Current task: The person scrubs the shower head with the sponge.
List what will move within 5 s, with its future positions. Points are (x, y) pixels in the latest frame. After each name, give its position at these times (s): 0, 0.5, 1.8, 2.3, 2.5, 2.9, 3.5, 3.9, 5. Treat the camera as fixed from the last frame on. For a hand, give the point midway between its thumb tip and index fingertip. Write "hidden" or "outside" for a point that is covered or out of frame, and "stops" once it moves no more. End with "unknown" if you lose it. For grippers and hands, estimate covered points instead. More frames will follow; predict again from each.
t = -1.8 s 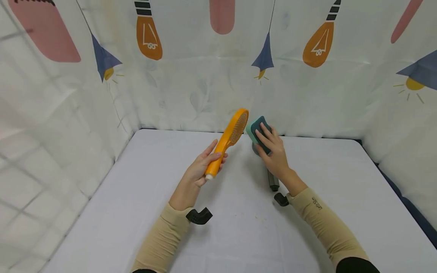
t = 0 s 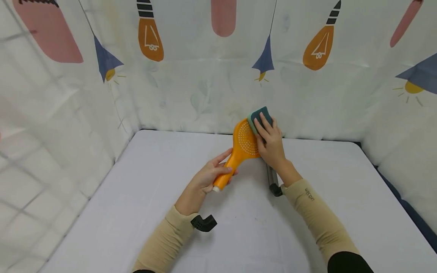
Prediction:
orange shower head: (241, 149) (239, 155) (227, 141) (227, 140) (225, 141) (231, 140) (233, 144) (240, 147) (241, 150)
green scouring sponge: (261, 122) (236, 130) (247, 130) (253, 127) (236, 136) (264, 123) (245, 134) (269, 122) (262, 122)
left hand: (227, 159) (228, 160) (214, 150) (213, 150) (212, 148) (215, 150) (219, 153) (223, 157) (226, 161)
right hand: (248, 127) (227, 142) (238, 141) (242, 133) (228, 147) (253, 128) (236, 145) (257, 125) (250, 126)

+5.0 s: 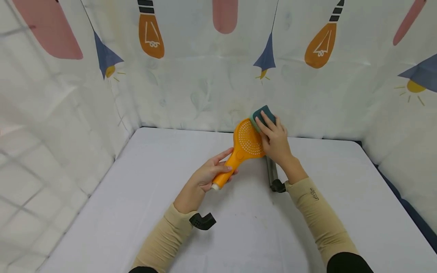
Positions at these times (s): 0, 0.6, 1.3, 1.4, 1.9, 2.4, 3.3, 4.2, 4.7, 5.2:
orange shower head: (242, 149) (238, 149) (232, 140) (232, 140) (242, 146) (244, 154) (243, 148) (236, 144) (230, 139) (241, 148)
green scouring sponge: (264, 121) (241, 126) (247, 140) (252, 138) (271, 122) (247, 128) (265, 118) (239, 138) (257, 132) (264, 121)
left hand: (227, 159) (226, 157) (218, 150) (217, 150) (226, 156) (231, 161) (226, 158) (221, 154) (216, 149) (225, 158)
right hand: (251, 125) (229, 136) (240, 154) (245, 151) (261, 127) (237, 138) (254, 122) (230, 151) (249, 142) (253, 124)

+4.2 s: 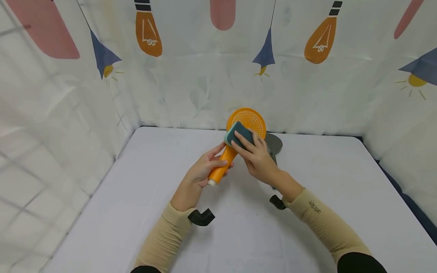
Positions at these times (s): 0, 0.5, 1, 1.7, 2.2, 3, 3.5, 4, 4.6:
orange shower head: (236, 143) (230, 137) (241, 146) (242, 144) (237, 144) (239, 145) (242, 152) (241, 149) (230, 140)
green scouring sponge: (239, 136) (256, 129) (263, 118) (237, 137) (248, 134) (265, 127) (247, 124) (252, 118) (257, 128)
left hand: (221, 152) (216, 148) (225, 156) (225, 157) (222, 153) (224, 155) (230, 160) (226, 156) (215, 148)
right hand: (230, 149) (249, 140) (253, 122) (228, 152) (238, 147) (256, 133) (235, 133) (240, 126) (247, 136)

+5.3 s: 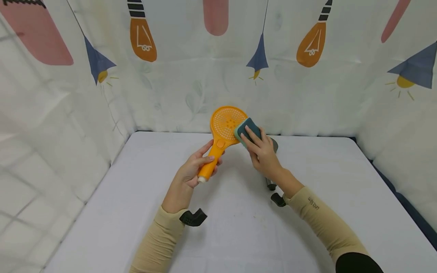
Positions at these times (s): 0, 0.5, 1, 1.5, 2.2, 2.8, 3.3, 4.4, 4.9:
orange shower head: (223, 139) (219, 138) (212, 137) (194, 140) (194, 140) (192, 139) (198, 141) (192, 140) (200, 142)
green scouring sponge: (247, 133) (250, 131) (251, 132) (249, 135) (232, 147) (227, 153) (219, 149) (221, 161) (226, 151)
left hand: (208, 149) (203, 147) (201, 145) (201, 147) (196, 142) (184, 138) (191, 141) (183, 138) (191, 139)
right hand: (237, 143) (240, 140) (242, 140) (240, 143) (226, 158) (218, 163) (211, 164) (216, 175) (220, 153)

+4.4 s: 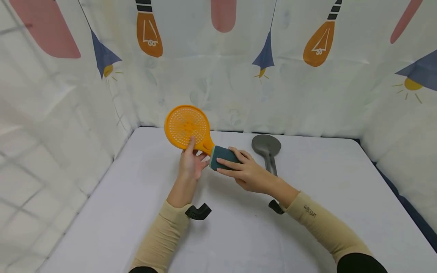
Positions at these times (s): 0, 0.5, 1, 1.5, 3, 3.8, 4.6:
orange shower head: (197, 137) (205, 139) (200, 138) (208, 140) (204, 138) (197, 137) (204, 137)
green scouring sponge: (225, 159) (230, 149) (229, 154) (233, 154) (237, 159) (232, 160) (225, 153)
left hand: (187, 135) (195, 137) (189, 135) (198, 137) (194, 136) (187, 135) (197, 139)
right hand: (220, 173) (224, 151) (222, 158) (224, 157) (229, 162) (227, 174) (219, 167)

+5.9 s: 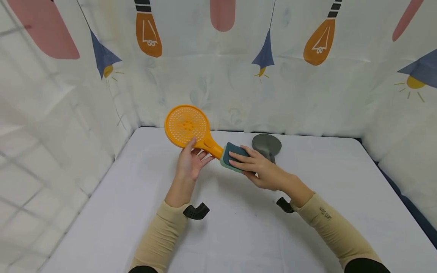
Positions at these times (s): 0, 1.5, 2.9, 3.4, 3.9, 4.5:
right hand: (229, 169) (220, 169) (224, 164) stops

